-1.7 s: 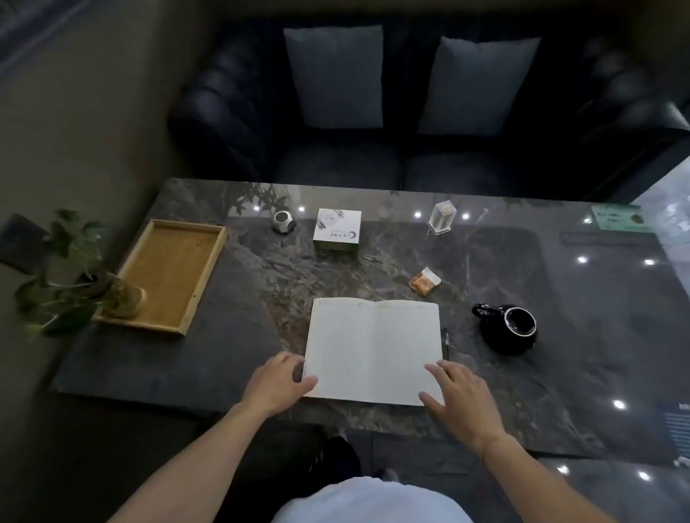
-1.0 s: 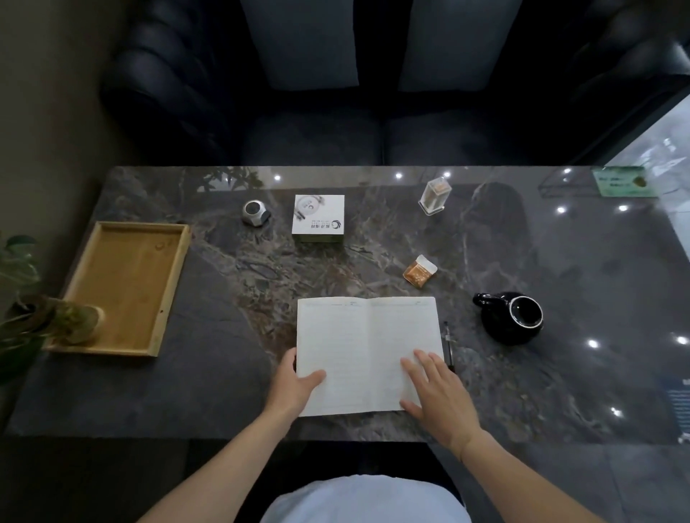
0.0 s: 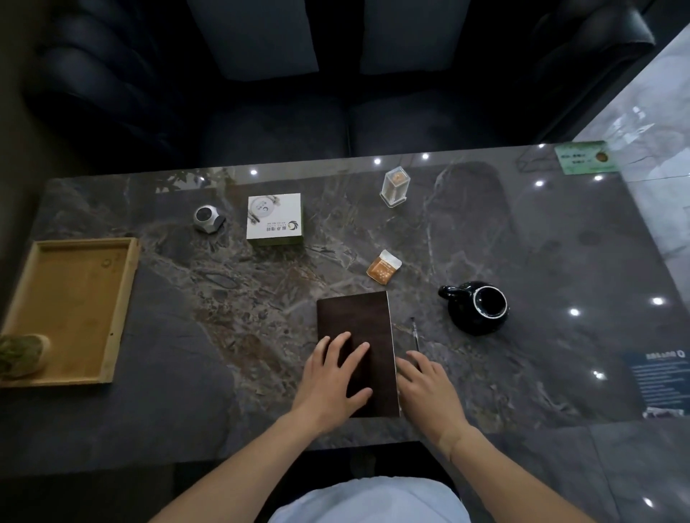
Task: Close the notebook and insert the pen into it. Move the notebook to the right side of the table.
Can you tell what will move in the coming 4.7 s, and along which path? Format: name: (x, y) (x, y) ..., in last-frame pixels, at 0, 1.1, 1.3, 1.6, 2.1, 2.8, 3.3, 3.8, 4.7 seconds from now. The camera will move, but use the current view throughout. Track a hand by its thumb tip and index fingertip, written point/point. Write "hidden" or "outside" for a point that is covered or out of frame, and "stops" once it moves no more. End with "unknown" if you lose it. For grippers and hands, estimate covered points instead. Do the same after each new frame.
dark brown notebook: (358, 353) (358, 358) (353, 357) (351, 352) (355, 348) (364, 333) (351, 330) (352, 329) (358, 325)
black pen: (415, 336) (415, 336) (415, 336) (419, 357) (458, 248) (397, 259) (359, 275) (348, 263) (330, 244)
left hand: (369, 387)/(363, 341) (358, 369)/(348, 343) (352, 366)/(343, 338) (345, 371)/(339, 335) (335, 369)/(335, 330) (341, 352)/(343, 306) (338, 346)/(342, 297) (345, 343)/(344, 314) (351, 347)/(348, 312)
right hand: (405, 411)/(394, 383) (387, 390)/(385, 359) (392, 365)/(399, 347) (412, 358)/(422, 348) (443, 254)/(455, 245) (382, 267)/(397, 244) (355, 255)/(357, 276) (330, 290)/(338, 282) (380, 328)/(389, 271)

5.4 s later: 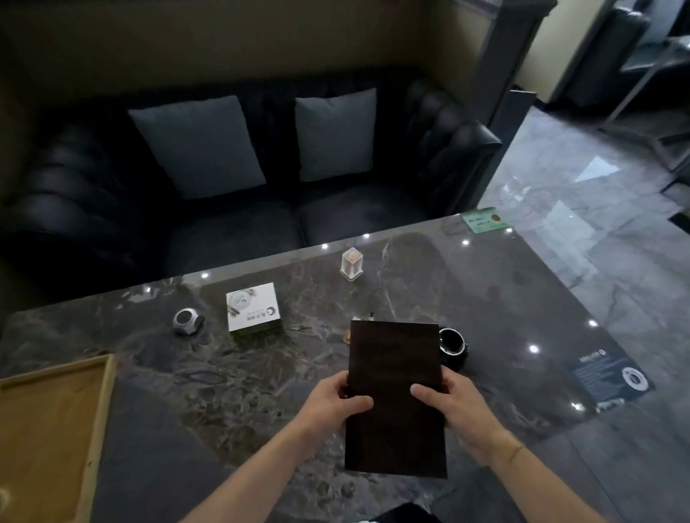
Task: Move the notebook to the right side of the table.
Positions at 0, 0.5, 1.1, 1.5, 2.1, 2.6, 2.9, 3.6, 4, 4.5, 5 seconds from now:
dark brown notebook: (396, 397) (523, 400) (637, 386) (608, 351) (556, 320) (558, 307) (559, 302) (559, 300) (545, 280) (540, 275) (538, 274)
black pen: (371, 316) (494, 317) (580, 311) (557, 291) (507, 281) (504, 278) (504, 276) (509, 273) (501, 256) (496, 250) (495, 249)
left hand: (374, 403)/(374, 383) (493, 401)/(490, 384) (604, 389)/(588, 366) (584, 354)/(569, 335) (537, 330)/(526, 318) (548, 313)/(520, 302) (550, 307)/(520, 297) (573, 345)/(542, 307) (553, 322)/(529, 285) (547, 316)/(523, 279) (547, 315)/(521, 279)
right hand: (416, 391)/(412, 370) (553, 405)/(554, 385) (662, 388)/(662, 367) (629, 350)/(624, 332) (574, 317)/(569, 300) (571, 301)/(563, 287) (571, 297)/(564, 283) (585, 329)/(566, 308) (568, 307)/(553, 283) (561, 302)/(547, 278) (559, 302)/(545, 277)

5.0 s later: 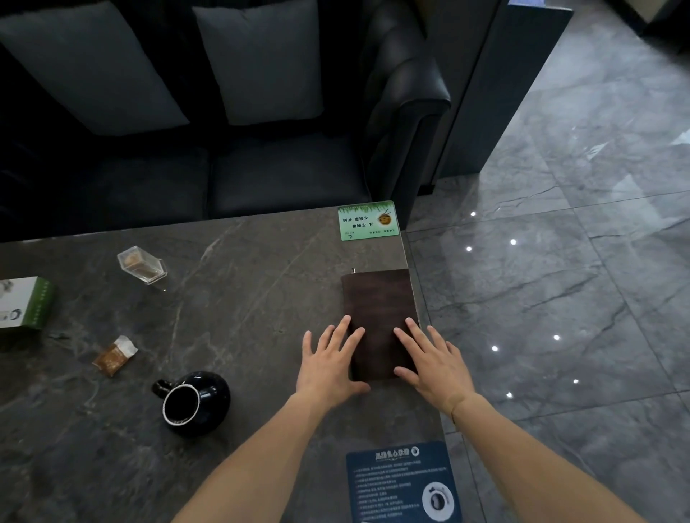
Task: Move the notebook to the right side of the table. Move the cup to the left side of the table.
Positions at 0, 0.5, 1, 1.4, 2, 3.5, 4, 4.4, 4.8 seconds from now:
black cup with white interior: (195, 403) (195, 403) (195, 403) (195, 403) (195, 403) (198, 405) (194, 410) (189, 384) (188, 384)
left hand: (368, 383)/(358, 325) (340, 389)/(330, 357) (273, 465)/(265, 428) outside/(166, 521) (96, 521)/(103, 489) (170, 385)/(158, 392) (160, 394)/(161, 396) (146, 394)/(147, 382) (139, 401)/(140, 392)
right hand: (395, 367)/(398, 327) (386, 377)/(391, 348) (355, 432)/(365, 410) (304, 484)/(306, 453) (235, 476)/(249, 443) (186, 471)/(237, 381) stops

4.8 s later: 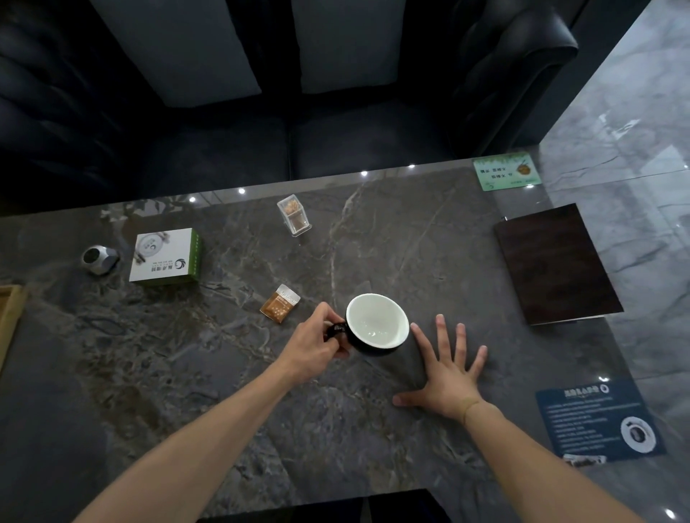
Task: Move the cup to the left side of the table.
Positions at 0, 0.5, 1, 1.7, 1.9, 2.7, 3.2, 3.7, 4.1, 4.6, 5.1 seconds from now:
black cup with white interior: (376, 324) (373, 334) (369, 335) (367, 335) (366, 335) (365, 333) (352, 345) (200, 426) outside outside outside
left hand: (326, 341)/(339, 329) (317, 348)/(333, 336) (317, 349)/(331, 336) (322, 348)/(332, 335) (329, 347)/(328, 331) (326, 340)/(325, 335) (299, 377)/(296, 368) (148, 487)/(137, 478) outside outside outside
right hand: (390, 407)/(413, 324) (390, 407)/(414, 324) (390, 405)/(415, 323) (392, 391)/(415, 319) (388, 379)/(404, 314) (380, 377)/(383, 314) (384, 394)/(364, 316) (247, 478)/(198, 386) outside outside outside

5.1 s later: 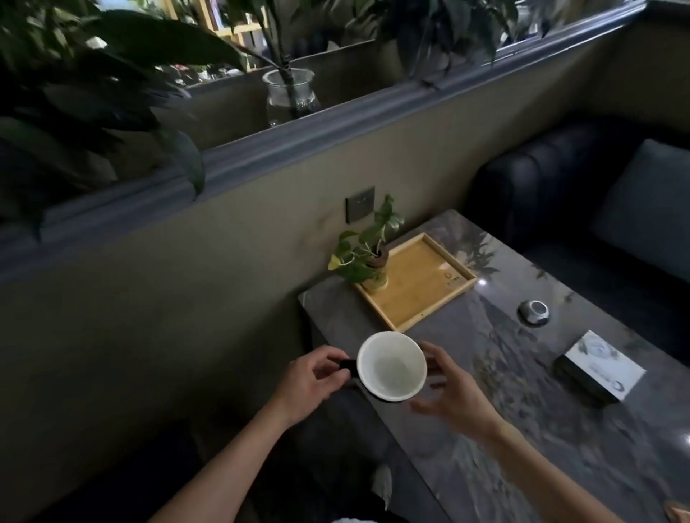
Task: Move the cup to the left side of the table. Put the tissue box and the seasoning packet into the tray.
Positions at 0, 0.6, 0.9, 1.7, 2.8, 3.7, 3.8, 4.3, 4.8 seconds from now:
black cup with white interior: (391, 367) (416, 331) (416, 335) (389, 355) stops
left hand: (346, 373)/(348, 362) (378, 331)/(380, 322) (382, 330)/(386, 323) (367, 340)/(372, 334) (367, 340)/(373, 335) (450, 393)/(449, 382) (465, 415)/(464, 401) (516, 470)/(508, 452) (552, 466)/(540, 450)
right hand: (408, 411)/(411, 349) (421, 371)/(435, 321) (410, 371)/(438, 330) (368, 378)/(415, 358) (372, 374)/(417, 356) (503, 499)/(523, 496) outside outside outside

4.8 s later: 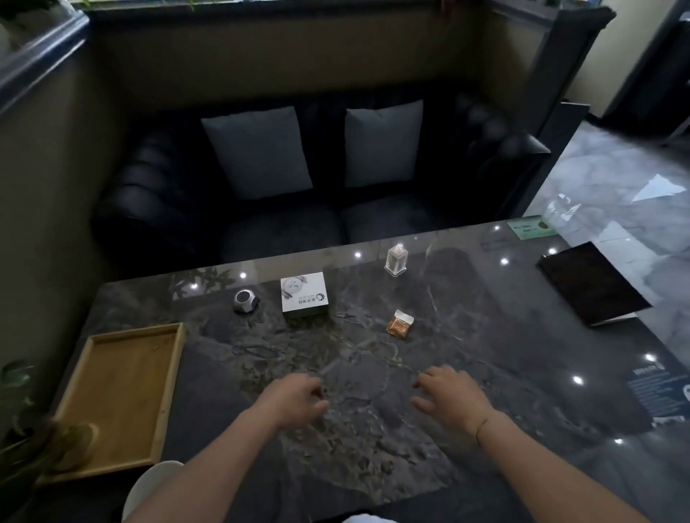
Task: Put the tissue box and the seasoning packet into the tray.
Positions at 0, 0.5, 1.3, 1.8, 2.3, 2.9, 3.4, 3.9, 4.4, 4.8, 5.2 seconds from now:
white and green tissue box: (304, 295) (304, 295) (304, 295) (303, 297) (303, 303) (293, 308) (268, 339) (209, 402) (107, 427) (102, 412) (129, 409)
orange and white seasoning packet: (400, 324) (400, 324) (400, 324) (397, 326) (397, 326) (374, 310) (349, 316) (309, 345) (234, 372) (186, 382) (191, 382)
left hand: (328, 403)/(319, 397) (339, 379)/(331, 377) (318, 315)/(299, 294) (303, 307)/(298, 273) (306, 315)/(293, 283) (285, 312)/(275, 295) (260, 347)/(243, 329) (197, 424)/(172, 403) (94, 446)/(72, 428) (81, 423)/(69, 408) (103, 419)/(94, 403)
right hand: (411, 396)/(414, 382) (405, 372)/(408, 364) (400, 335)/(385, 309) (391, 328)/(390, 315) (400, 322)/(397, 317) (375, 313)/(373, 304) (348, 318)/(347, 308) (307, 346)/(306, 338) (233, 370)/(233, 360) (188, 382)/(188, 373) (190, 381)/(195, 369)

